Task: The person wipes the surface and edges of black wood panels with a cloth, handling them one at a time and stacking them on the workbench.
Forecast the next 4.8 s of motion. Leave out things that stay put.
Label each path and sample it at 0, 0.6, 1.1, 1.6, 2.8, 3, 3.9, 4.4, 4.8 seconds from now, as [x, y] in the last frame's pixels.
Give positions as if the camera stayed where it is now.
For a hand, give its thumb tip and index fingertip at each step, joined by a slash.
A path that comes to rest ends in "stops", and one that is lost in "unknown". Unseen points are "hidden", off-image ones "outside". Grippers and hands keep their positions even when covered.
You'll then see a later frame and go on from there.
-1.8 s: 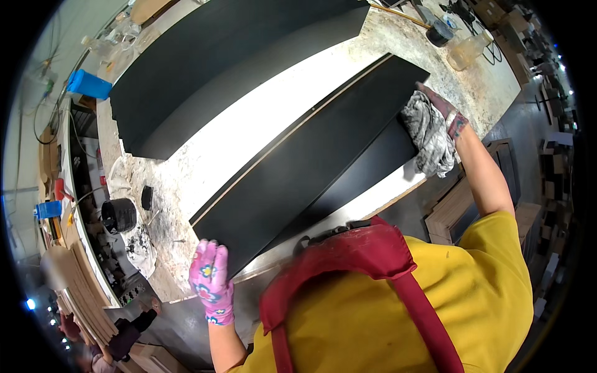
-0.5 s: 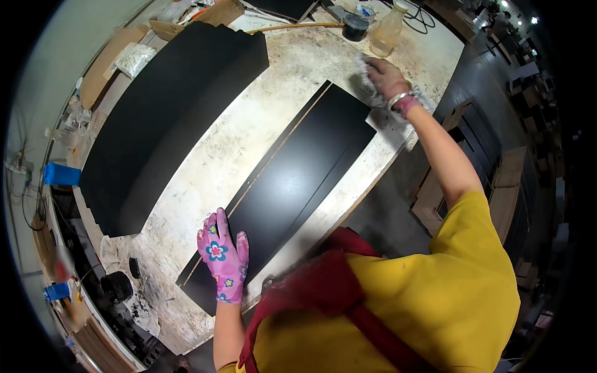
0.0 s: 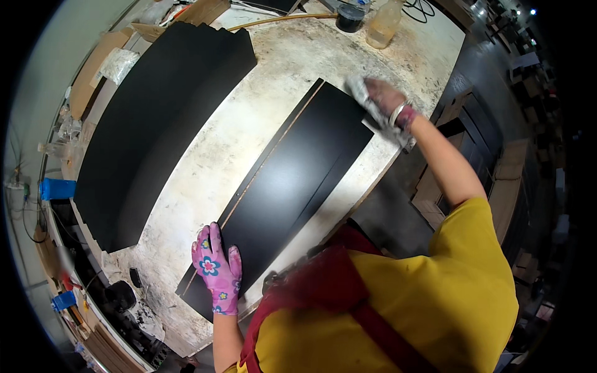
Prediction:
stained white-grey cloth: [375, 110] [286, 168] [175, 246] [191, 199] [395, 142] [394, 152] [389, 168] [385, 170] [382, 166]
small dark pad: [135, 278] [135, 278] [135, 278] [135, 278] [152, 273] [146, 268] [310, 87] [308, 84] [234, 186]
left hand: [232, 248]/[212, 224] [274, 265]/[276, 246] [275, 258]/[272, 238] [271, 262]/[275, 250] [154, 280]/[144, 269] [151, 274]/[140, 262] [318, 97]/[308, 89] [313, 89]/[304, 77] [236, 194]/[230, 179]
right hand: [363, 88]/[362, 80] [306, 181]/[276, 182] [187, 254]/[173, 262] [188, 190]/[180, 189] [385, 105]/[383, 89] [373, 117]/[374, 97] [353, 136]/[357, 123] [352, 138]/[354, 121] [351, 134]/[354, 116]

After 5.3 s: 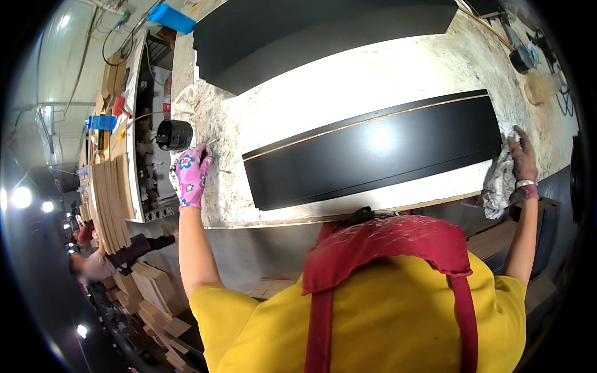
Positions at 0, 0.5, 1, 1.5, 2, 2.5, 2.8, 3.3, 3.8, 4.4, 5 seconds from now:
stained white-grey cloth: [499, 182] [421, 106] [454, 104] [403, 60] [529, 199] [482, 73] [464, 71] [496, 69] [457, 50] [399, 70] [317, 99]
small dark pad: [205, 155] [204, 138] stops
black grooved wood panel: [381, 149] [381, 149] [381, 149] [381, 149] [383, 137] [385, 152] stops
black grooved wood panel: hidden hidden hidden hidden hidden hidden [328, 43] [357, 89] [352, 90] [342, 86] [358, 85]
black grooved wood panel: hidden hidden hidden hidden hidden hidden [324, 27] [357, 66] stops
left hand: [208, 160]/[204, 147] [325, 191]/[332, 157] [340, 197]/[351, 171] [327, 192]/[339, 170] [248, 168]/[234, 162] [211, 95]/[210, 88] [227, 86]/[215, 93] [230, 127]/[226, 121] [231, 130]/[227, 125] [236, 133]/[232, 128] [240, 131]/[233, 122]
right hand: [511, 141]/[513, 130] [379, 126]/[375, 114] [406, 114]/[392, 104] [363, 81]/[367, 81] [492, 143]/[494, 151] [461, 27]/[469, 19] [448, 25]/[458, 25] [475, 22]/[481, 17] [428, 59]/[412, 43] [359, 74]/[345, 61] [240, 119]/[235, 113]

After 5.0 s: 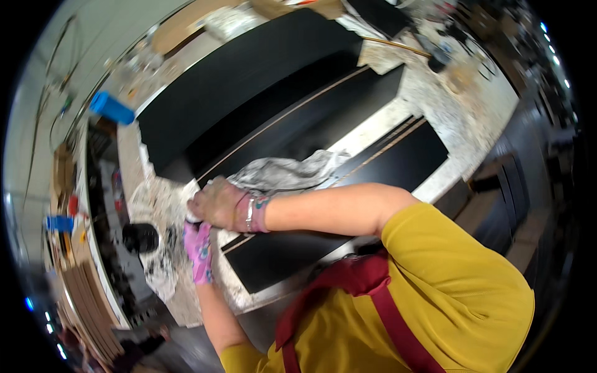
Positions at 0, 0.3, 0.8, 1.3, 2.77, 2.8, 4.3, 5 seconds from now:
stained white-grey cloth: [275, 175] [367, 118] [436, 113] [469, 139] [415, 166] [406, 166] [428, 199] [429, 193]
small dark pad: [173, 237] [173, 237] [173, 237] [173, 237] [173, 237] [173, 237] [195, 233] [224, 238]
black grooved wood panel: [298, 145] [293, 147] [309, 167] [341, 199] stops
left hand: [207, 221]/[197, 213] [206, 224]/[200, 215] [206, 253]/[205, 234] [228, 285]/[238, 266] [306, 258]/[305, 238] [310, 262]/[311, 242] [209, 231]/[204, 224] [226, 247]/[215, 229]
right hand: [208, 211]/[201, 206] [353, 111]/[342, 102] [421, 94]/[412, 94] [478, 123]/[481, 114] [377, 189]/[360, 173] [376, 190]/[358, 175] [418, 173]/[418, 163] [423, 165]/[423, 151]

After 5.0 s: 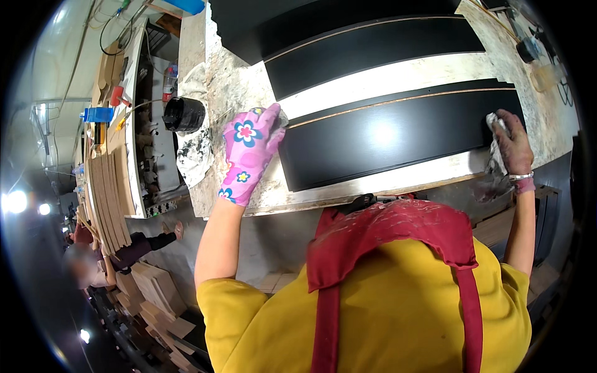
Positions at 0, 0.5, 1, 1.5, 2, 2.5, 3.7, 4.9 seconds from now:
stained white-grey cloth: [494, 159] [499, 148] [519, 160] [518, 160] [502, 139] [510, 128] [525, 104] [500, 63]
small dark pad: [282, 118] [325, 110] [293, 110] [266, 111] [243, 113] [242, 114] hidden hidden
black grooved wood panel: [378, 47] [378, 47] [378, 47] [378, 47] [378, 47] [378, 47] [378, 47] [383, 74]
left hand: [279, 132]/[274, 109] [314, 119]/[321, 102] [474, 91]/[478, 84] [512, 80]/[514, 76] [242, 113]/[233, 100] [362, 131]/[352, 94] [246, 98]/[239, 102] [283, 138]/[276, 132]
right hand: [497, 126]/[500, 114] [500, 128]/[506, 116] [497, 131]/[501, 127] [493, 133]/[498, 126] [501, 123]/[501, 106] [501, 86]/[494, 75] [507, 54]/[505, 52] [481, 35]/[477, 30]

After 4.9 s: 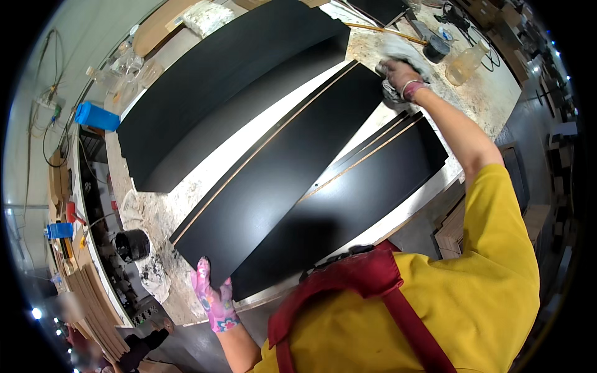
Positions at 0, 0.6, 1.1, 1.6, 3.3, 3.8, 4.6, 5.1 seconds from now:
stained white-grey cloth: [396, 86] [374, 83] [269, 160] [399, 81] [403, 96] [398, 99] [462, 122] [462, 145]
black grooved wood panel: [278, 168] [276, 172] [277, 170] [253, 173] [280, 174] [280, 168] [329, 156] [324, 189]
left hand: [211, 269]/[205, 263] [220, 279]/[207, 266] [221, 277]/[191, 265] [178, 264]/[175, 251] [199, 262]/[190, 240] [197, 253]/[200, 235] [193, 254]/[185, 241] [218, 283]/[199, 276]
right hand: [367, 68]/[362, 62] [358, 69]/[357, 60] [234, 235]/[212, 219] [386, 49]/[385, 40] [399, 77]/[397, 75] [377, 86]/[367, 53] [484, 84]/[481, 62] [438, 109]/[431, 104]

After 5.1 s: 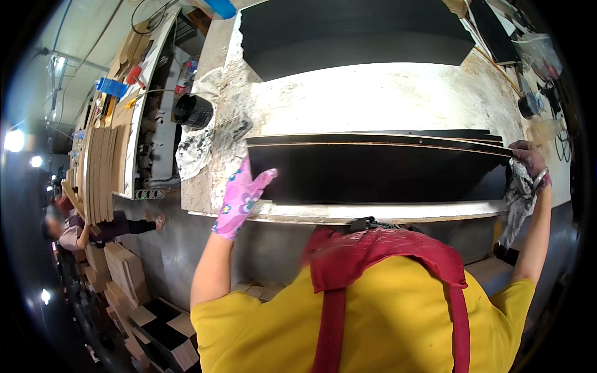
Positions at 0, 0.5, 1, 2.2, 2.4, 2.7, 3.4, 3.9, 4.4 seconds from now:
stained white-grey cloth: [518, 196] [531, 216] [495, 226] [492, 219] [492, 218] [497, 213] [495, 223] [501, 123] [477, 110]
small dark pad: [242, 129] [237, 131] [250, 140] hidden hidden [334, 68] [228, 137] hidden hidden
black grooved wood panel: [387, 168] [383, 182] [383, 182] [383, 182] [383, 182] [383, 182] [391, 177] [419, 160] [419, 160]
black grooved wood panel: hidden hidden hidden hidden hidden hidden [350, 21] [350, 21] [361, 87]
left hand: [271, 172]/[252, 159] [238, 134]/[229, 121] [255, 148]/[249, 130] [491, 149]/[489, 143] [504, 149]/[502, 142] [329, 75]/[321, 64] [273, 164]/[261, 148] [241, 64]/[243, 70] [237, 84]/[230, 88]
right hand: [515, 154]/[511, 148] [544, 181]/[544, 177] [501, 185]/[506, 183] [491, 181]/[495, 188] [490, 181]/[496, 185] [506, 184]/[505, 182] [501, 181]/[507, 179] [489, 83]/[493, 70] [466, 82]/[473, 82]

